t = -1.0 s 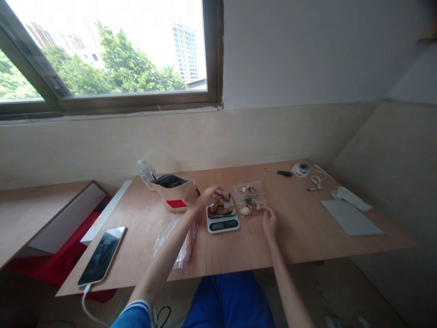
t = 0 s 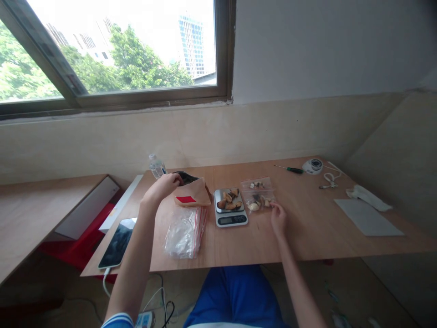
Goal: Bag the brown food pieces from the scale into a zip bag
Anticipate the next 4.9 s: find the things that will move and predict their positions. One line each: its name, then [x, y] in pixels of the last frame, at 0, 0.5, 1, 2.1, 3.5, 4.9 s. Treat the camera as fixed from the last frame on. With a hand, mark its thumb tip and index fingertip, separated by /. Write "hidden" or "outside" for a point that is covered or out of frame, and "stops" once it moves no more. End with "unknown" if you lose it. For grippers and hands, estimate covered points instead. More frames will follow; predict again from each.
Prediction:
clear zip bag: hidden hidden hidden [217, 214] [211, 212] [210, 223]
handful of brown food pieces: [228, 202] [228, 202] [228, 202] [228, 202] [228, 202] [214, 207]
left hand: [176, 180]/[183, 185] [181, 169]/[181, 172] [183, 193]/[186, 189] [204, 221]/[203, 223] [208, 216]/[208, 220] [203, 216]/[203, 220]
right hand: [275, 208]/[271, 204] [276, 207]/[271, 203] [277, 209]/[272, 205] [231, 212]/[228, 215] [217, 219]/[219, 228] [210, 212]/[209, 208]

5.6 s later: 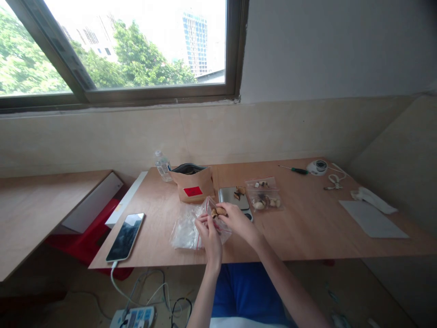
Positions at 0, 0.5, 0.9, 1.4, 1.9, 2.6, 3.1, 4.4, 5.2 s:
clear zip bag: [220, 223] [218, 223] [216, 223] [216, 223] [217, 223] [218, 223] hidden [220, 219] [226, 216]
handful of brown food pieces: [218, 211] [216, 215] [217, 216] [218, 228] [216, 226] [219, 227] hidden [220, 219] [230, 222]
few small brown food pieces: [238, 193] [238, 193] [238, 193] [238, 193] [237, 195] [221, 207] [221, 212] hidden hidden
right hand: [221, 214]/[214, 209] [215, 217]/[212, 216] [212, 213]/[211, 214] [216, 221]/[217, 231] [239, 199]/[237, 195] [223, 209]/[221, 208] [219, 210]/[216, 203] [224, 199]/[221, 198] [238, 214]/[230, 210]

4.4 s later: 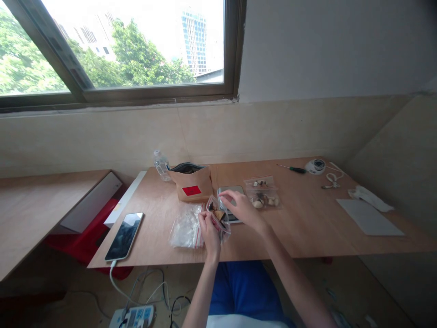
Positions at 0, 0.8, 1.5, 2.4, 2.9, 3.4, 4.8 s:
clear zip bag: [218, 218] [224, 215] [233, 221] [237, 223] stops
handful of brown food pieces: [218, 218] [228, 220] [234, 223] [237, 225] stops
left hand: [209, 213]/[211, 218] [215, 211]/[217, 213] [212, 209]/[218, 213] [219, 213]/[220, 214] [218, 213]/[219, 214] [219, 214]/[220, 213] [221, 216]/[221, 215]
right hand: [222, 198]/[219, 198] [236, 213]/[229, 209] [250, 209]/[242, 208] [254, 212]/[252, 212] [256, 212]/[253, 211] [257, 212]/[255, 211] [254, 214]/[251, 213]

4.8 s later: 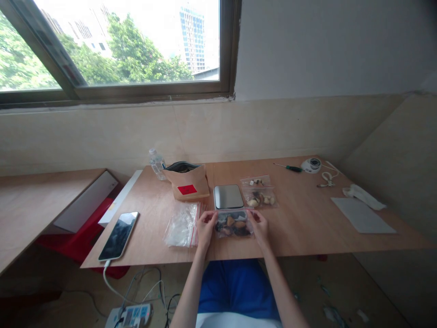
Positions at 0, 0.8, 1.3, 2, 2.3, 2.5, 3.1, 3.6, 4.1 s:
left hand: [216, 215]/[217, 214] [219, 216]/[221, 215] [219, 217]/[219, 217] [220, 217]/[223, 217] [222, 218]/[223, 217] [222, 218]/[223, 218] [221, 218]/[223, 220] [224, 220]/[226, 219] [220, 219]/[221, 219]
right hand: [249, 213]/[247, 211] [243, 213]/[240, 212] [243, 213]/[242, 213] [242, 215]/[240, 213] [240, 215]/[238, 214] [240, 215]/[238, 214] [241, 216]/[240, 215] [236, 217]/[235, 217] [233, 218]/[232, 219]

